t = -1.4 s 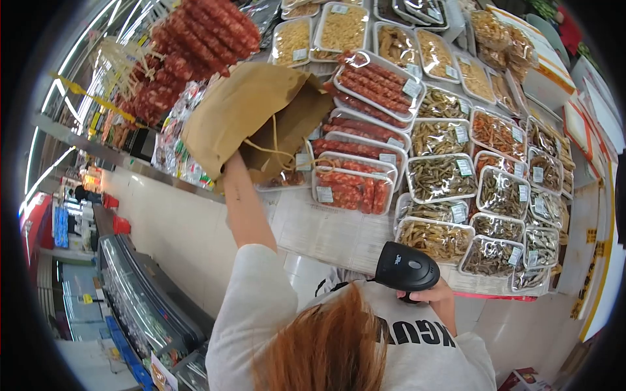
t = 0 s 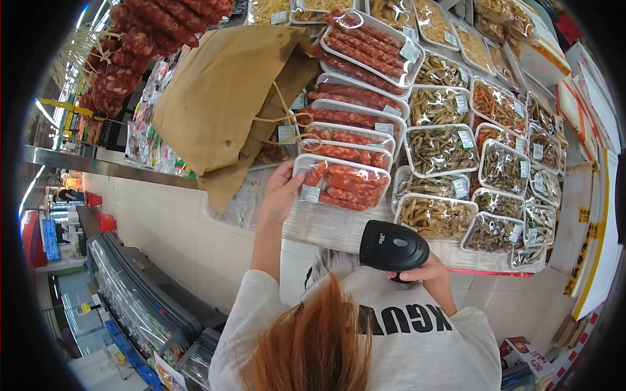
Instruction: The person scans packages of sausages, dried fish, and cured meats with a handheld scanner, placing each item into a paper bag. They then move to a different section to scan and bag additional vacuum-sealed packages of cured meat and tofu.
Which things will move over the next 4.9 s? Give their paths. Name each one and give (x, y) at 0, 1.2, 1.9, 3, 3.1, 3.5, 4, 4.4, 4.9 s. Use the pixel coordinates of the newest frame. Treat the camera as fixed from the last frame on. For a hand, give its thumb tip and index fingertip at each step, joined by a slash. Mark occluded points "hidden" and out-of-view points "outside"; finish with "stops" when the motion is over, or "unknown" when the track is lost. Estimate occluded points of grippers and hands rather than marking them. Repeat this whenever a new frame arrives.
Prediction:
black handheld barcode scanner: (393, 247) (383, 243) (377, 240) (367, 247) (366, 246) (368, 247) (383, 244) (387, 239) (383, 246)
right hand: (401, 278)/(387, 250) (391, 275)/(377, 242) (385, 274)/(371, 247) (375, 279)/(361, 256) (375, 277)/(362, 256) (377, 277)/(366, 260) (389, 274)/(377, 244) (393, 271)/(382, 249) (389, 279)/(378, 249)

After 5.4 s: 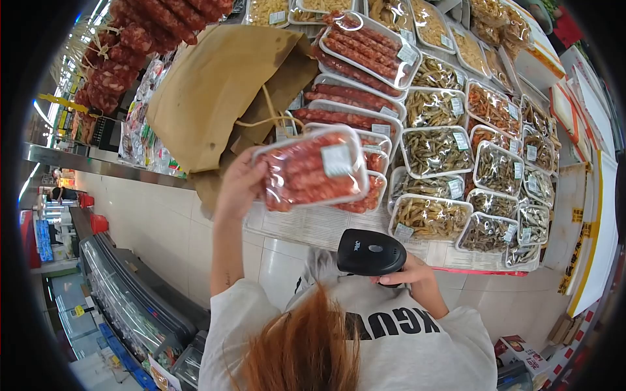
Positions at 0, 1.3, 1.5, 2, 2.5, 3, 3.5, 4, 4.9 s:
black handheld barcode scanner: (371, 253) (319, 253) (289, 267) (211, 253) (152, 217) (133, 185) (118, 153) (122, 156) (123, 148)
brown paper bag: (227, 100) (214, 97) (216, 106) (216, 106) (201, 101) (133, 92) (158, 68) (151, 71) (127, 85)
white tray of red sausages: (310, 168) (333, 208) stops
left hand: (264, 163)/(270, 151) (243, 158)/(215, 133) (227, 229)/(217, 218) (134, 159)/(135, 151) (147, 105)/(151, 101) (105, 108)/(109, 106) (127, 79)/(131, 75) (120, 83)/(124, 80) (144, 133)/(145, 117)
right hand: (383, 284)/(366, 257) (320, 282)/(313, 251) (297, 291)/(287, 275) (210, 270)/(210, 259) (147, 234)/(152, 220) (130, 199)/(134, 195) (113, 163)/(117, 161) (116, 163)/(122, 158) (116, 161)/(126, 146)

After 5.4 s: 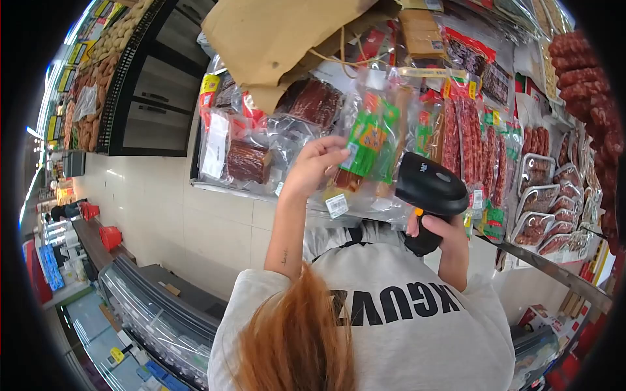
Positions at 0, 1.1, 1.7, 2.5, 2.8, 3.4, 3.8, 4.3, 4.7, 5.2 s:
black handheld barcode scanner: (429, 193) (355, 196) (371, 199) (381, 200) (376, 199) (342, 29) outside (342, 19) (473, 116) (436, 170)
brown paper bag: (284, 34) (284, 34) (284, 34) (284, 34) (284, 34) (270, 18) (240, 11) (265, 15) (294, 27) (294, 27)
green-labelled vacuum pack of cured meat: (364, 145) (320, 102) (322, 112) (296, 123) (304, 117) (291, 125) (288, 90) hidden hidden hidden
left hand: (347, 156)/(352, 145) (304, 119)/(308, 107) (300, 118)/(310, 113) (275, 127)/(286, 117) (281, 119)/(288, 103) (270, 130)/(276, 114) (263, 96)/(270, 81) (283, 21)/(291, 12) (344, 120)/(340, 102) (356, 148)/(345, 114)
right hand: (426, 224)/(412, 196) (359, 226)/(366, 196) (369, 229)/(376, 197) (376, 230)/(380, 210) (372, 232)/(377, 209) (341, 25)/(323, 29) outside (339, 14)/(310, 36) (482, 126)/(451, 95) (430, 179)/(436, 158)

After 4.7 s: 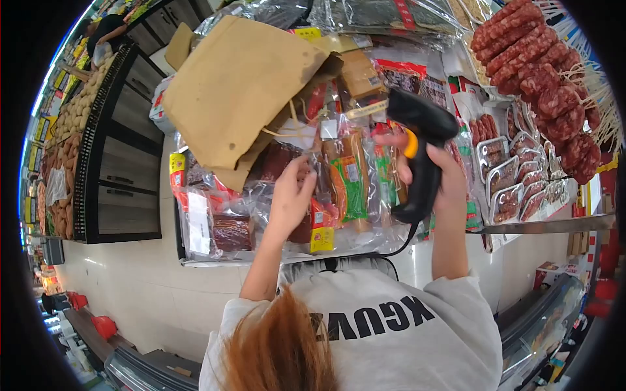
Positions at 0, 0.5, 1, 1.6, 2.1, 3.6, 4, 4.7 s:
black handheld barcode scanner: (421, 139) (403, 192) (397, 194) (378, 232) (388, 208) (395, 171) (307, 128) (294, 91)
brown paper bag: (243, 93) (243, 93) (243, 93) (243, 93) (243, 93) (243, 93) (239, 91) (215, 87)
vacuum pack of golden-brown cured pork belly: (349, 183) (349, 183) (351, 185) (327, 194) hidden hidden (262, 215) (256, 147)
left hand: (312, 174)/(304, 158) (329, 195)/(311, 168) (351, 201)/(337, 180) (327, 202)/(339, 197) unknown
right hand: (429, 145)/(398, 127) (400, 201)/(399, 182) (395, 204)/(390, 186) (384, 258)/(368, 216) (392, 225)/(375, 209) (391, 185)/(366, 167) (307, 131)/(290, 131) (297, 89)/(264, 99)

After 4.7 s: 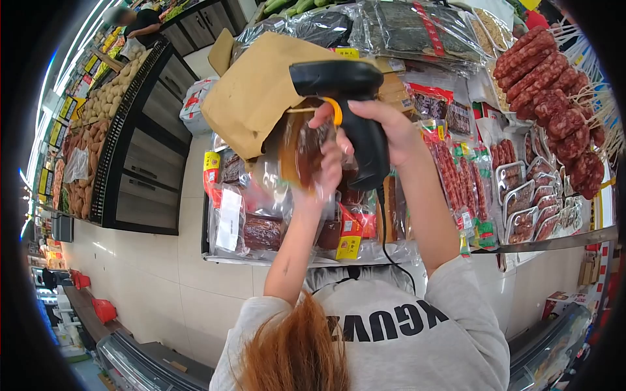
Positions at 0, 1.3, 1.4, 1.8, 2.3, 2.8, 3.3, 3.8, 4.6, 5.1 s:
black handheld barcode scanner: (349, 104) (497, 244) (497, 247) (498, 250) (495, 241) (392, 247) (380, 239) (382, 241) (401, 230) (374, 135)
brown paper bag: (264, 93) (291, 108) (291, 108) (291, 108) (291, 108) (291, 108) (291, 108) (291, 108) (291, 108) (286, 116)
red-labelled vacuum pack of sausages: (446, 176) (446, 176) (451, 180) (453, 175) (396, 164) (300, 195) (299, 185) (302, 186) (306, 189) (334, 208)
left hand: (294, 145)/(322, 131) (448, 209)/(443, 200) (451, 198)/(445, 195) (466, 172)/(465, 184) (423, 180)/(422, 174) (324, 211)/(319, 203) (313, 198)/(306, 187) unknown
right hand: (353, 103)/(321, 108) (488, 249)/(488, 238) (491, 251)/(489, 240) (493, 255)/(489, 245) (485, 256)/(483, 243) (395, 272)/(397, 260) (384, 264)/(388, 249) (384, 266)/(389, 250) (399, 251)/(398, 233) (378, 133)/(359, 138)

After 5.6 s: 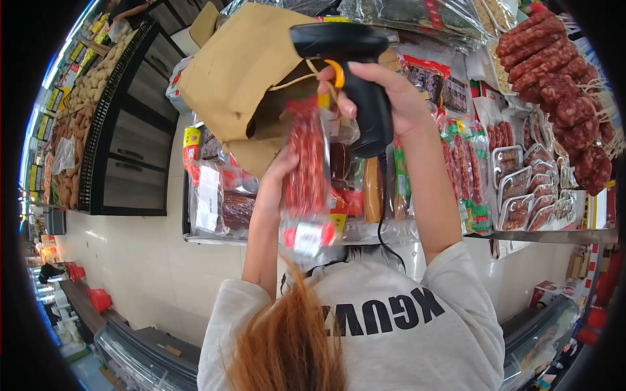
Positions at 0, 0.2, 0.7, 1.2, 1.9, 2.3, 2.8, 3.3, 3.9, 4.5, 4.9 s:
black handheld barcode scanner: (352, 68) (348, 79) (393, 152) (481, 220) (451, 209) (405, 221) (392, 222) (393, 222) (395, 220) (425, 205) (386, 108)
red-labelled vacuum pack of sausages: (307, 171) (300, 104) hidden hidden hidden hidden hidden hidden hidden hidden hidden
red-labelled vacuum pack of sausages: (448, 166) (448, 166) (448, 166) (448, 166) (378, 127) (336, 123) (334, 125) (334, 126) (336, 125) (340, 143) (313, 208)
left hand: (296, 157)/(307, 142) (276, 88)/(285, 81) (343, 127)/(352, 126) (431, 160)/(418, 138) (377, 128)/(367, 107) (333, 121)/(319, 100) (331, 123)/(318, 104) (330, 123)/(318, 104) (330, 123)/(321, 106) (333, 142)/(328, 120) (309, 203)/(319, 185)
right hand: (357, 66)/(329, 76) (349, 80)/(328, 84) (398, 159)/(380, 154) (478, 223)/(471, 211) (453, 217)/(438, 205) (399, 246)/(401, 231) (391, 249)/(394, 237) (392, 249)/(394, 237) (393, 245)/(397, 234) (421, 229)/(413, 198) (391, 107)/(366, 106)

